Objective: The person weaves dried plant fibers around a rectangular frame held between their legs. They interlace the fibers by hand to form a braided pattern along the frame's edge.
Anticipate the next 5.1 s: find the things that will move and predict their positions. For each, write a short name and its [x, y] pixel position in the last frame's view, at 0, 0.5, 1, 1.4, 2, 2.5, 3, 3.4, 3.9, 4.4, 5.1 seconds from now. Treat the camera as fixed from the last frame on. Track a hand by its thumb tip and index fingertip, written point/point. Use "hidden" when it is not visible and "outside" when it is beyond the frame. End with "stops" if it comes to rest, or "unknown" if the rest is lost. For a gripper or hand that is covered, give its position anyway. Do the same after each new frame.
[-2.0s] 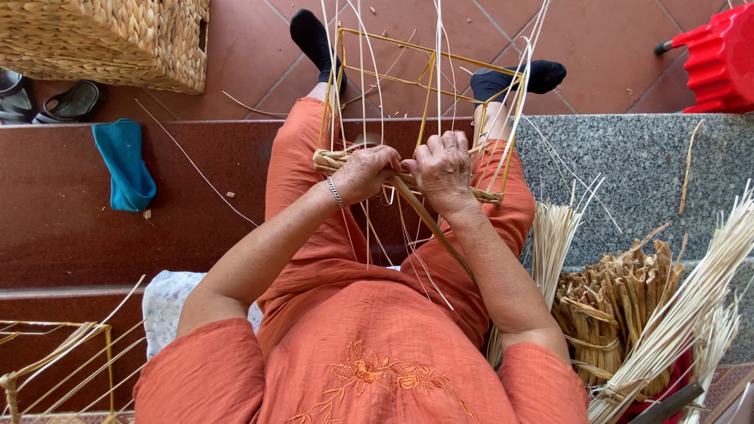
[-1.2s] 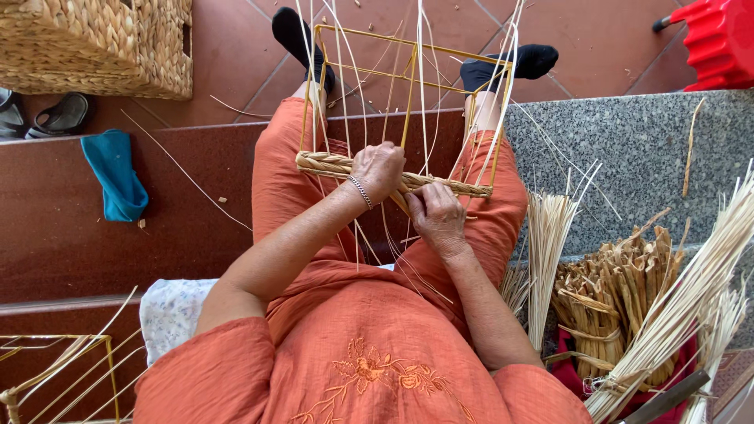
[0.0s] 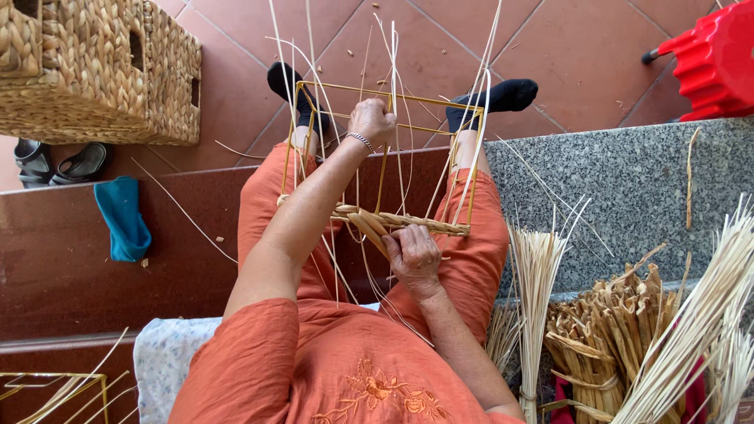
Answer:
yellow wire basket frame with braided edge: [384, 165] [384, 163] [399, 149] [401, 147] [404, 146] [402, 144] [400, 150] stops
tan dried fiber strand: [377, 236] [381, 242] [416, 243] [409, 231] [428, 163] [396, 115] [404, 133] [425, 171] [471, 201] [481, 204] [520, 224]
left hand: [392, 113]/[389, 119] [393, 116]/[398, 104] [378, 190]/[377, 183] [386, 184]/[382, 172] [392, 187]/[389, 174] [397, 180]/[396, 183] [383, 209]/[386, 192] [394, 215]/[388, 204] [417, 191]/[410, 192] [401, 201]/[412, 195] [417, 210]/[411, 199]
right hand: [385, 235]/[395, 237] [393, 235]/[403, 238] [420, 212]/[429, 215] [418, 216]/[433, 213] [421, 179]/[424, 177] [406, 172]/[409, 158] [415, 167]/[416, 176] [438, 218]/[432, 223] [417, 229]/[433, 207] [428, 224]/[422, 216] [416, 189]/[419, 180]

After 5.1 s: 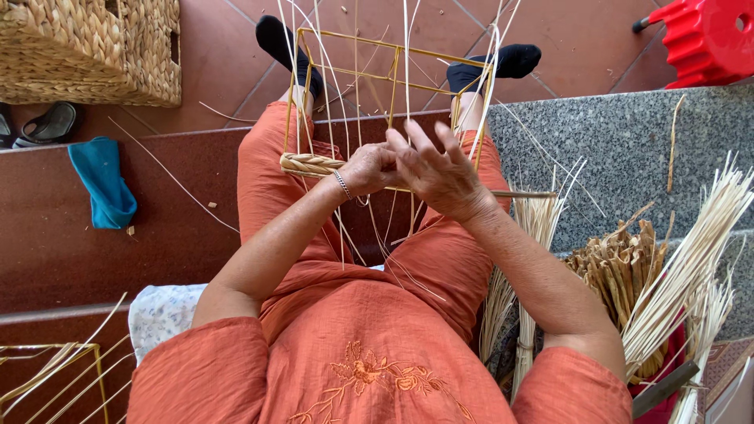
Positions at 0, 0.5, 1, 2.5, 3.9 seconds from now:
yellow wire basket frame with braided edge: [388, 120] [385, 120] [382, 120] [366, 127] [373, 123]
tan dried fiber strand: [507, 193] [432, 200] [431, 221] [421, 239] [408, 124]
left hand: [406, 181]/[400, 170] [398, 174]/[396, 165] [391, 176]/[385, 169] [367, 178]/[362, 170] [391, 173]/[389, 165]
right hand: [407, 157]/[410, 149] [434, 165]/[437, 163] [397, 170]/[413, 169] [439, 187]/[445, 186] [404, 162]/[405, 145]

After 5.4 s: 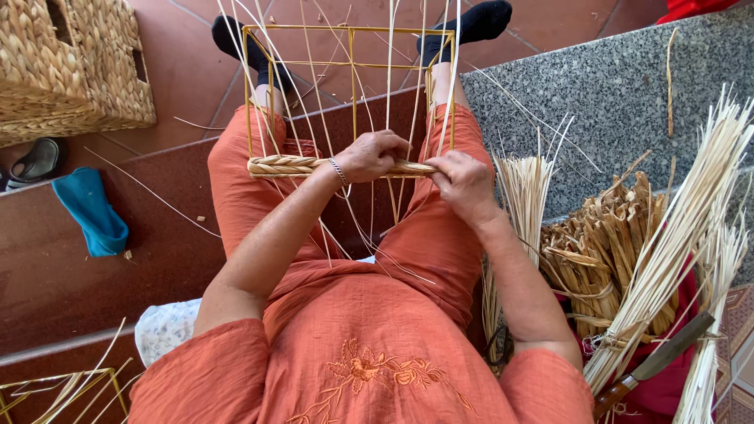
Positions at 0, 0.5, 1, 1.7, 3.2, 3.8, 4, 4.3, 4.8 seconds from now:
left hand: [394, 160]/[407, 148] [412, 172]/[409, 163] [417, 168]/[419, 152] [390, 144]/[394, 135] [386, 172]/[381, 167] [390, 162]/[386, 157] [392, 156]/[387, 117] [402, 169]/[407, 161] [406, 162]/[408, 153]
right hand: [426, 174]/[425, 162] [420, 166]/[437, 154] [431, 162]/[436, 164] [538, 196]/[534, 200] [427, 158]/[430, 158] [399, 168]/[412, 163] [412, 186]/[414, 168] [416, 161]/[419, 148] [423, 167]/[411, 158]

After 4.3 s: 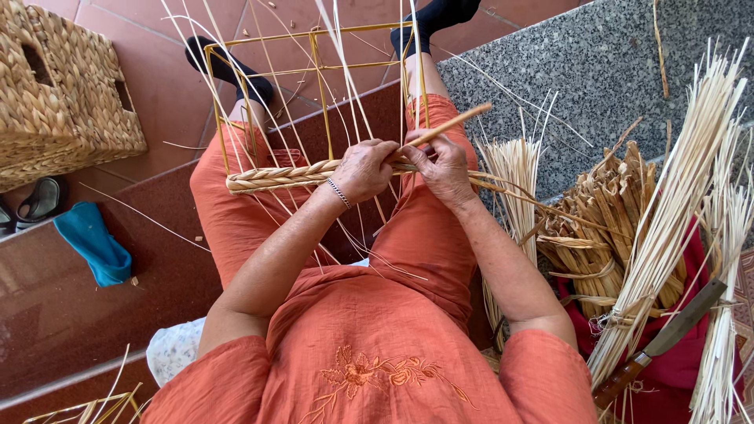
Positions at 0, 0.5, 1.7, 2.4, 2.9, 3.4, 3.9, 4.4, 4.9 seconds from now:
yellow wire basket frame with braided edge: [322, 112] [322, 112] [303, 124] [319, 118] stops
long brown dried fiber strand: hidden hidden [571, 246] [539, 181] [553, 147] [550, 160] [544, 164] [528, 168] [472, 186]
left hand: [393, 161]/[397, 152] [396, 154]/[397, 144] [381, 155]/[378, 141] [386, 177]/[384, 173] [388, 151]/[380, 118] [402, 148]/[409, 147] [425, 164]/[408, 160] [407, 159]/[400, 153] [400, 144]/[399, 112]
right hand: [405, 151]/[407, 138] [412, 156]/[398, 149] [590, 209]/[596, 212] [400, 163]/[414, 161] [413, 162]/[425, 157] [434, 172]/[433, 165] [441, 137]/[443, 135] [418, 154]/[437, 152] [475, 164]/[479, 149]

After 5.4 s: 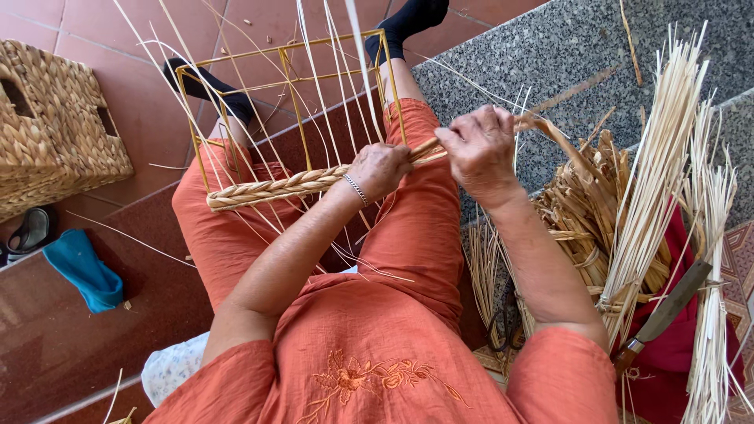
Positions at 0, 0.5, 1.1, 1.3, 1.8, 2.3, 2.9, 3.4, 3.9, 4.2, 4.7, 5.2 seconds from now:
yellow wire basket frame with braided edge: [298, 122] [300, 124] [299, 127] [302, 127] [316, 116] [315, 123] [304, 127] [300, 125] [297, 127] [295, 126] [295, 128] [299, 123]
long brown dried fiber strand: [530, 120] [383, 87] [365, 58] [375, 81] [389, 80] [382, 91] [489, 127] [469, 73] [422, 81] [350, 88] [308, 124] [341, 99]
left hand: [407, 161]/[401, 163] [388, 136]/[380, 122] [399, 144]/[403, 146] [349, 157]/[355, 150] [213, 172]/[223, 177] [219, 163]/[230, 168] [210, 162]/[219, 172] [207, 166]/[215, 164] [389, 167]/[386, 139] [403, 148]/[398, 146] [389, 150]/[384, 151] [391, 135]/[392, 128]
right hand: [446, 136]/[442, 133] [437, 143]/[440, 141] [411, 133]/[406, 113] [429, 138]/[425, 123] [445, 118]/[444, 120] [450, 134]/[450, 130] [501, 117]/[498, 111] [432, 143]/[436, 133] [400, 142]/[403, 133] [419, 162]/[420, 164] [412, 147]/[413, 148] [401, 132]/[395, 132]

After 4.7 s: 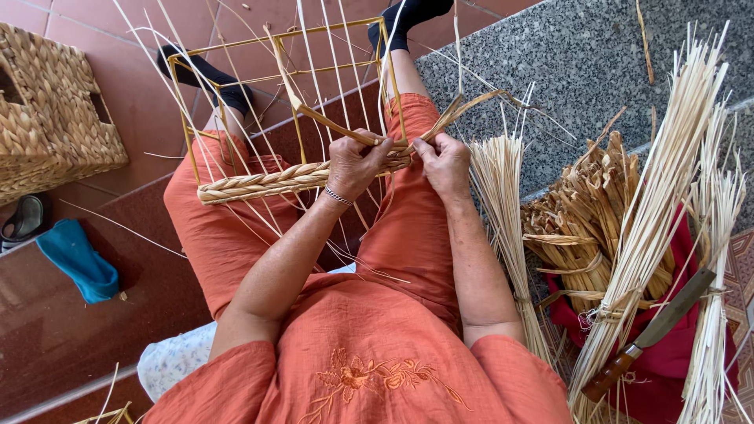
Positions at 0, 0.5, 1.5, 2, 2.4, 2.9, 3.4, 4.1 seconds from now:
yellow wire basket frame with braided edge: [295, 115] [299, 110] [306, 103] [328, 94] [330, 92] [323, 93] outside outside
long brown dried fiber strand: [309, 112] [343, 86] [315, 114] [302, 120] [315, 111] [329, 108] outside hidden
left hand: [391, 141]/[386, 141] [393, 125]/[395, 117] [303, 135]/[306, 133] [181, 127]/[178, 124] [240, 88]/[226, 82] [217, 126]/[241, 130] outside [260, 43]/[271, 49]
right hand: [414, 138]/[416, 139] [404, 122]/[398, 122] [414, 119]/[418, 105] [444, 105]/[439, 96] [437, 72]/[431, 71] [428, 83]/[418, 86] outside outside

